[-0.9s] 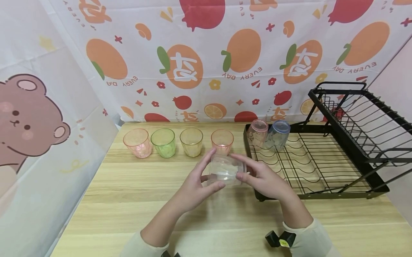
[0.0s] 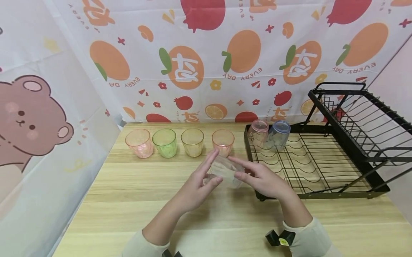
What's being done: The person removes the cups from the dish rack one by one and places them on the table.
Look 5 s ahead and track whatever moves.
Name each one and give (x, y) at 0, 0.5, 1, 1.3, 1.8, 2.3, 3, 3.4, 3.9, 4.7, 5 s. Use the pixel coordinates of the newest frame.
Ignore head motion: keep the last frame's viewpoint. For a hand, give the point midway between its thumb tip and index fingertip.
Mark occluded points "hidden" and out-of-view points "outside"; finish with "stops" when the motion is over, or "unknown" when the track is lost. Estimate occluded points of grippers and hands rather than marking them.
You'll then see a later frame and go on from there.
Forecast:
clear plastic cup: (224, 172) (205, 174) (169, 174) hidden hidden hidden hidden hidden hidden (144, 162) (144, 162)
translucent pink cup: (257, 133) (257, 133) (257, 133) (257, 133) (257, 133) (256, 133) (256, 137) (260, 137) (255, 142) (238, 155) (231, 159)
left hand: (210, 164) (205, 178) (165, 170) (144, 158) (143, 152) (145, 154) (145, 152) (146, 151) (149, 150) (192, 153) (204, 160)
right hand: (222, 166) (223, 170) (223, 170) (222, 171) (225, 167) (246, 131) (244, 134) (247, 131) (246, 133) (233, 150) (227, 157)

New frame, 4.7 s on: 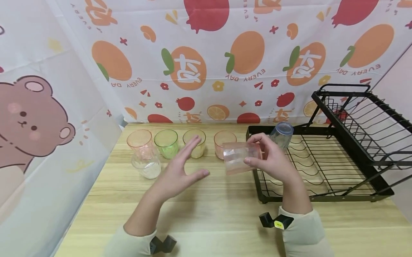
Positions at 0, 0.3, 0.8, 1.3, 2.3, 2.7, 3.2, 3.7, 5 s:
translucent pink cup: (241, 157) (234, 161) (230, 163) (229, 164) (206, 174) (184, 169) (178, 163) stops
translucent blue cup: (281, 136) (281, 136) (281, 136) (281, 136) (281, 136) (281, 136) (281, 136) (275, 137) (264, 140)
left hand: (194, 154) (207, 163) (206, 165) (206, 166) (204, 174) (183, 165) (177, 157) stops
right hand: (236, 152) (230, 159) (225, 164) (225, 165) (220, 165) (222, 163) (229, 156) (261, 126) (253, 129)

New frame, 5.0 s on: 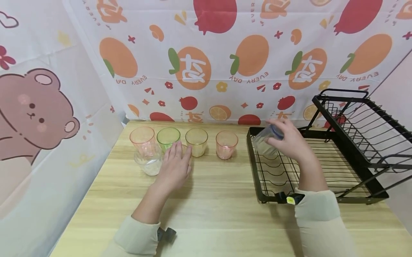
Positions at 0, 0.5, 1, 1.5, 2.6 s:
translucent blue cup: (268, 141) (251, 154) (242, 155) (229, 162) (217, 168)
left hand: (179, 155) (178, 157) (194, 156) (208, 162) (214, 169)
right hand: (255, 130) (240, 142) (234, 144) (222, 155) (224, 161)

